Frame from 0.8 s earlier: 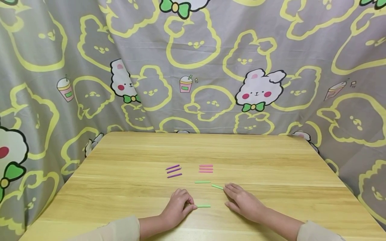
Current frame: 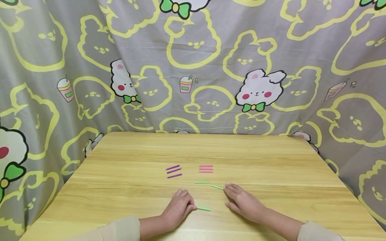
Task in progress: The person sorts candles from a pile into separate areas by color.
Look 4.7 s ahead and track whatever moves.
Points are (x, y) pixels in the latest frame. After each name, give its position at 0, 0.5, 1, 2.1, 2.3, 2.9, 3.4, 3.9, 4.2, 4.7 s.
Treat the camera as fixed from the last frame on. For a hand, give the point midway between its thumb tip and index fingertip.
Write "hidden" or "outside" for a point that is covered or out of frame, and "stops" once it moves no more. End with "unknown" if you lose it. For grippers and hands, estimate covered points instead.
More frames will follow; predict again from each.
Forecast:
green candle: (204, 210) (204, 205) (203, 194) (204, 186) stops
left hand: (195, 210) (195, 206) (195, 196) (196, 188) (196, 188) (197, 188) (197, 186) (197, 191) stops

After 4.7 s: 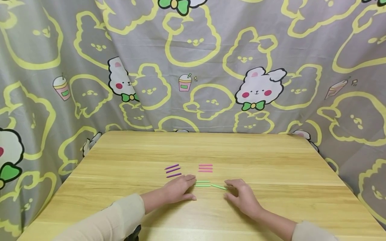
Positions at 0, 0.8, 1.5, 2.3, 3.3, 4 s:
green candle: (219, 187) (218, 187) (219, 188) (212, 191) (203, 190) hidden
right hand: (225, 191) (226, 192) (226, 192) (220, 193) (210, 193) unknown

